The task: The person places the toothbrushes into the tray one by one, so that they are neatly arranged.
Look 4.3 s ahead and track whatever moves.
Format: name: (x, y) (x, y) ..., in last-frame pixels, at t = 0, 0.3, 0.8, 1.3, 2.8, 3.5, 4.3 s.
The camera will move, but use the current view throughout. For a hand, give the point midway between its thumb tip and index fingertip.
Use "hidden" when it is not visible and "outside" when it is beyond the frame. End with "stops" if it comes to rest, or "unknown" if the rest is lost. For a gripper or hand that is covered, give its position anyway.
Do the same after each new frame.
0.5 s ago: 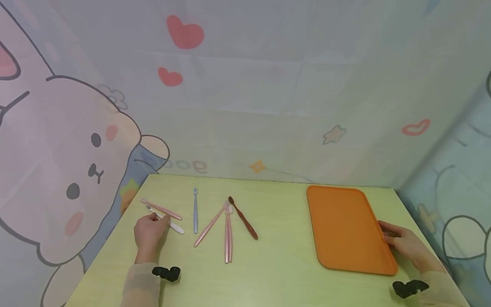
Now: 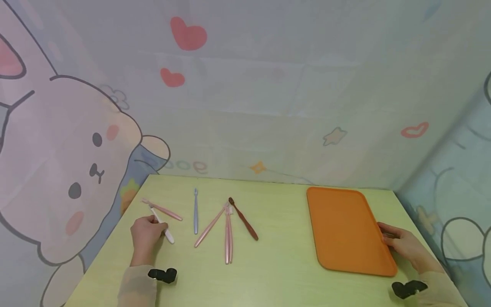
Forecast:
orange tray: (351, 231) (351, 231) (350, 230) (345, 230) (333, 231) stops
white toothbrush: (162, 224) (161, 224) (158, 224) (171, 209) (322, 227) (348, 239) (355, 245)
left hand: (167, 222) (165, 220) (162, 218) (176, 204) (317, 221) (342, 233) (350, 239)
right hand: (369, 225) (370, 226) (369, 226) (363, 225) (353, 224) stops

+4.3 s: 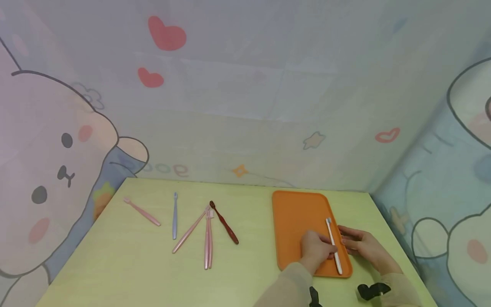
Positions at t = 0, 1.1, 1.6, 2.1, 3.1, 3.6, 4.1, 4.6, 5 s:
left hand: (328, 240) (330, 242) (331, 242) (324, 237) (255, 214) (194, 205) (149, 205) (142, 208) (145, 206)

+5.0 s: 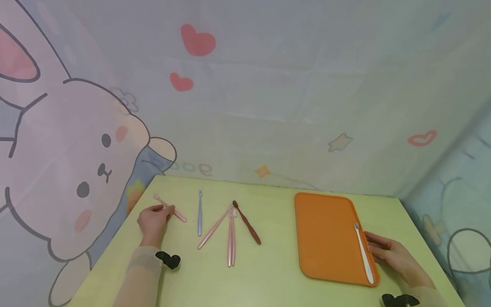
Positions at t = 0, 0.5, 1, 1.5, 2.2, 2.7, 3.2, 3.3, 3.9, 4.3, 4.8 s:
pink toothbrush: (170, 209) (171, 211) (171, 216) (172, 217) (170, 218) (170, 218) (168, 215) (168, 215) (180, 209) (189, 208) (199, 207)
left hand: (173, 203) (173, 205) (174, 208) (175, 208) (174, 210) (173, 209) (171, 207) (171, 206) (181, 201) (190, 200) (200, 199)

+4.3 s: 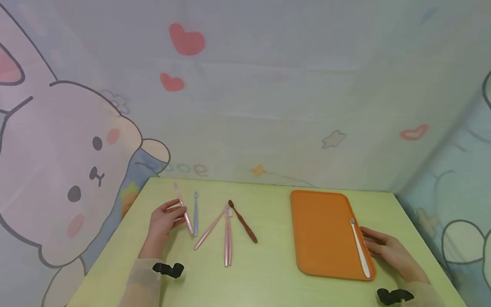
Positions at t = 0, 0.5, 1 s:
pink toothbrush: (184, 209) (194, 208) (213, 212)
left hand: (185, 201) (195, 200) (213, 201)

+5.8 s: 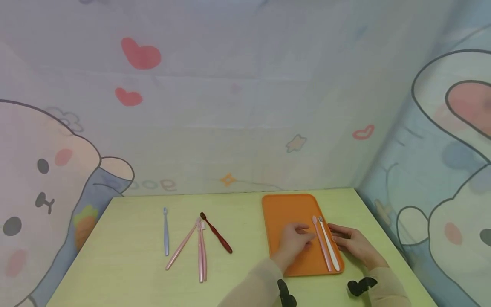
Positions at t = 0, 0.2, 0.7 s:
left hand: (306, 226) (295, 221) (267, 216)

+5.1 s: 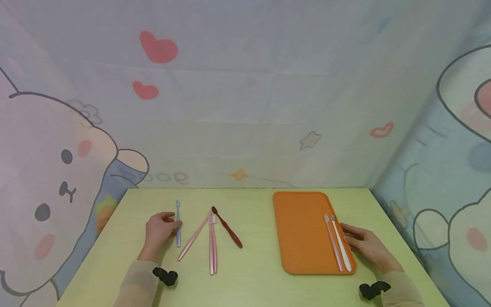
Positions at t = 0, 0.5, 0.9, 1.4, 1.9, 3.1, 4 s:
light blue toothbrush: (178, 223) (179, 224) (179, 224) (179, 224) (179, 224) (174, 221) (191, 217)
left hand: (181, 214) (181, 215) (181, 215) (182, 216) (183, 217) (178, 213) (193, 209)

